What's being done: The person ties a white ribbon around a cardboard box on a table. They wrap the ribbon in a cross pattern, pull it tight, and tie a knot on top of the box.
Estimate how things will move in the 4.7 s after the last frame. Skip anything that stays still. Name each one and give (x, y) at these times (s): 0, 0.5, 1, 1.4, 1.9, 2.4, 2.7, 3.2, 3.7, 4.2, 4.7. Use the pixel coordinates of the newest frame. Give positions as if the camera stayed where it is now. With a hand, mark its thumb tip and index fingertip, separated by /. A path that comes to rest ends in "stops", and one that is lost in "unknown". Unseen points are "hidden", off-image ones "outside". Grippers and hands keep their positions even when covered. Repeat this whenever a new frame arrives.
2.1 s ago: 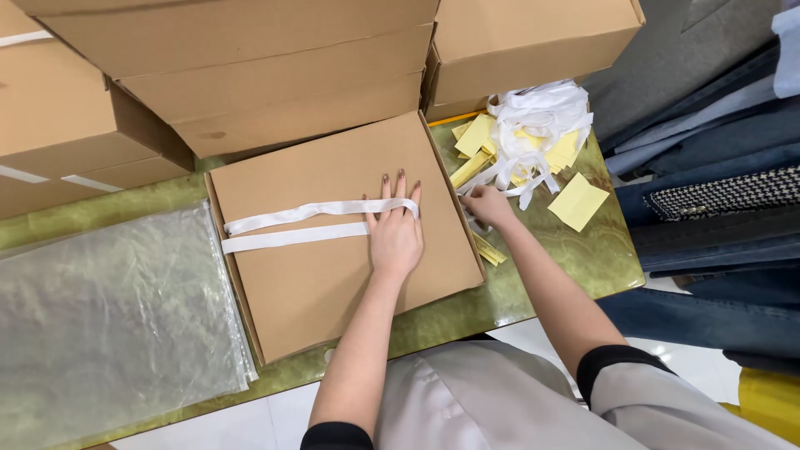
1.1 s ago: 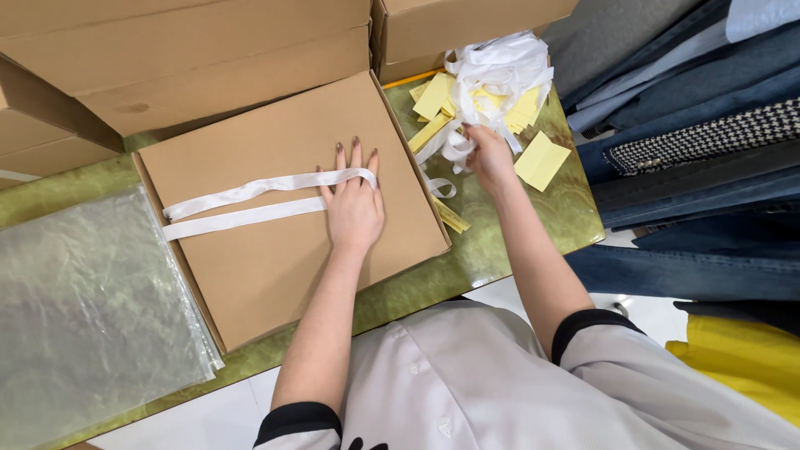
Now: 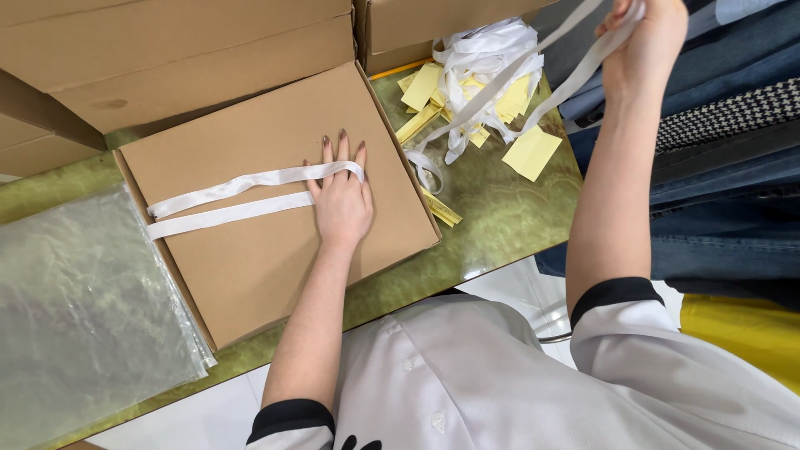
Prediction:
long white ribbon: (259, 193) (258, 193) (258, 194) (259, 194) (254, 195) (227, 208) (205, 196) (67, 198) (55, 283) (114, 189) (144, 176)
left hand: (361, 179)/(363, 145) (362, 181)/(362, 144) (362, 179)/(362, 146) (362, 179)/(362, 146) (362, 173)/(361, 147) (335, 156)/(338, 126) (240, 168)/(271, 142) (151, 164)/(180, 124) (207, 164)/(222, 188) (126, 162)/(173, 139) (130, 169)/(150, 135)
right hand: outside/(624, 12) (558, 68)/(572, 62) (416, 176)/(428, 174) (458, 133)/(455, 137) (498, 80)/(510, 102) (363, 35)/(397, 56) (119, 40)/(171, 60) outside unknown

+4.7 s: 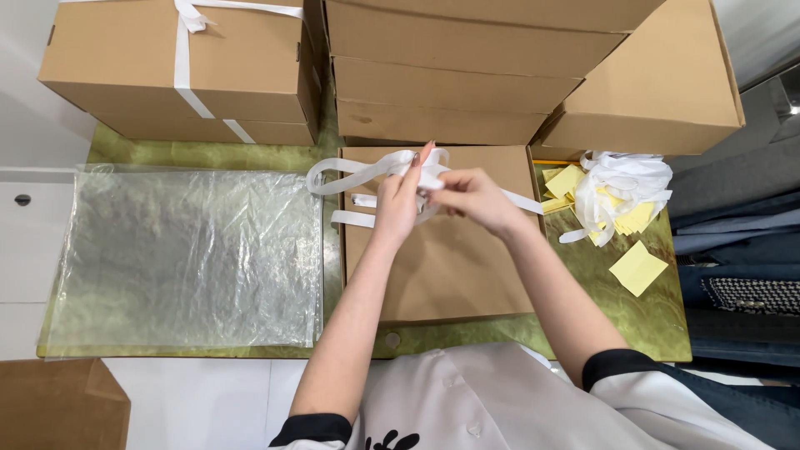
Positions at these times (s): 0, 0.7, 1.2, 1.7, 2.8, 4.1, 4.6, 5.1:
long white ribbon: (406, 169) (428, 180) (412, 194) (389, 212) (384, 224) (434, 218) stops
left hand: (417, 161)/(432, 145) (377, 159)/(384, 142) (274, 180)/(264, 163) (281, 206)/(271, 186) (302, 241)/(301, 225) (377, 221)/(369, 212) (375, 229)/(369, 229) (378, 220)/(374, 218)
right hand: (429, 197)/(429, 199) (593, 107)/(579, 116) (645, 73)/(631, 102) (680, 11)/(652, 51) outside/(663, 17) (560, 187)/(578, 169) (491, 210)/(491, 195) (488, 208)/(486, 191)

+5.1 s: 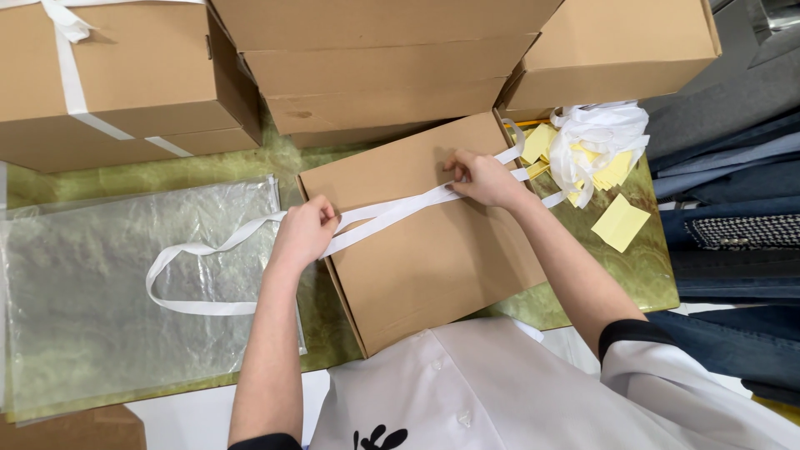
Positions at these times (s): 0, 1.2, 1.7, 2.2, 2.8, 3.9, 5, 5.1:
long white ribbon: (402, 207) (404, 215) (407, 221) (406, 216) (394, 208) (384, 215) (415, 245) (416, 243)
left hand: (336, 225)/(331, 223) (343, 241)/(342, 257) (353, 269)/(356, 283) (375, 284)/(372, 292) (406, 301)/(410, 301) (400, 302)/(400, 288) (477, 440)/(469, 420) (476, 449)/(462, 421)
right hand: (454, 189)/(450, 171) (458, 178)/(458, 171) (451, 167)/(447, 160) (426, 144)/(419, 145) (352, 140)/(346, 139) (394, 272)/(406, 272) (438, 270)/(433, 276) (439, 272)/(434, 278)

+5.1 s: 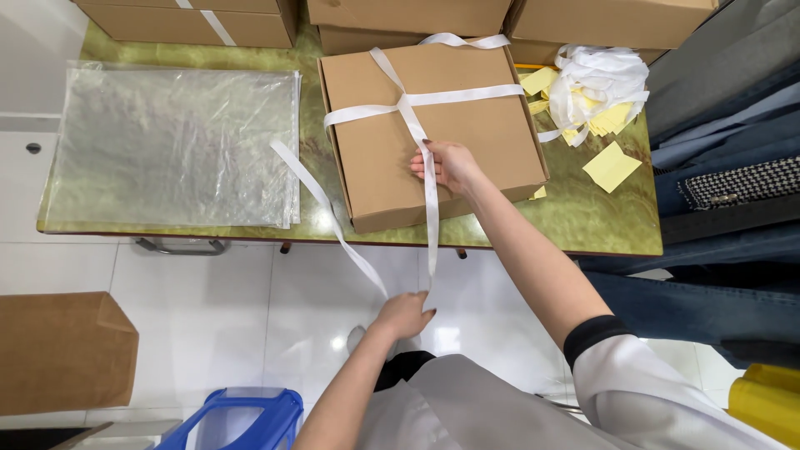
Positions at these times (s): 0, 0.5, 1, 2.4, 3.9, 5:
left hand: (432, 313)/(425, 297) (377, 304)/(369, 288) (348, 167)/(352, 163) (400, 72)/(393, 84) (367, 27)/(375, 37) (373, 44)/(373, 53)
right hand: (423, 142)/(418, 151) (420, 151)/(420, 157) (420, 162)/(420, 166) (423, 146)/(421, 152) (428, 149)/(427, 158) (453, 171)/(451, 176)

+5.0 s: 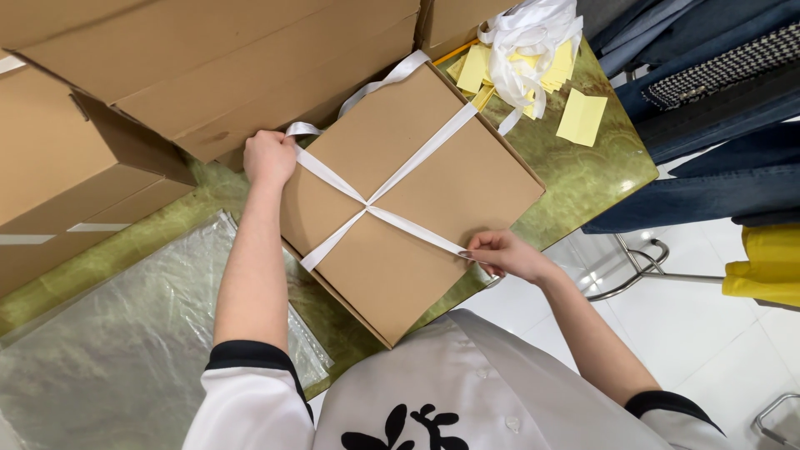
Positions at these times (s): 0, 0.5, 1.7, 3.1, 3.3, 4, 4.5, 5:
long white ribbon: (368, 206) (365, 205) (368, 189) (390, 168) (393, 174) (400, 202) (404, 206) (405, 209)
left hand: (287, 141)/(293, 148) (295, 141)/(298, 146) (375, 75)/(377, 98) (341, 73)/(346, 87) (334, 96)/(334, 108) (329, 149)/(322, 156) (333, 150)/(320, 154) (290, 163)/(301, 175)
right hand: (469, 256)/(470, 262) (500, 266)/(499, 268) (521, 228)/(522, 234) (541, 232)/(542, 236) (533, 243)/(533, 244) (542, 252)/(543, 254) (539, 267)/(540, 270) (532, 270)/(531, 271)

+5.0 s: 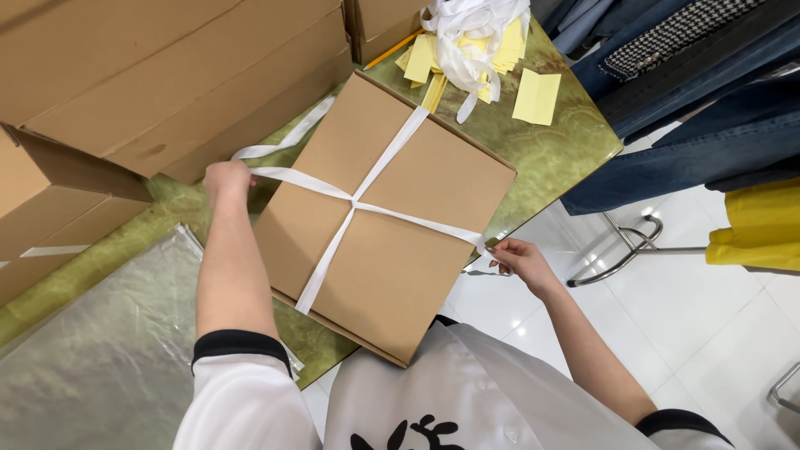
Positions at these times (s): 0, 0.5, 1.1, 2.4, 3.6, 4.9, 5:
flat brown cardboard box: (381, 217) (381, 217) (381, 217) (381, 217) (389, 203) (345, 143) (342, 142)
long white ribbon: (354, 202) (366, 216) (366, 216) (366, 216) (331, 192) (397, 95) (403, 93)
left hand: (236, 168)/(251, 179) (221, 244)/(200, 237) (317, 345)/(282, 332) (336, 338)/(302, 330) (295, 323)/(240, 310) (256, 320)/(157, 289) (255, 327)/(154, 296)
right hand: (492, 253)/(492, 255) (518, 221)/(521, 214) (426, 132)/(431, 102) (422, 153)/(427, 148) (414, 116)/(424, 135) (457, 109)/(458, 112) (457, 123)/(456, 123)

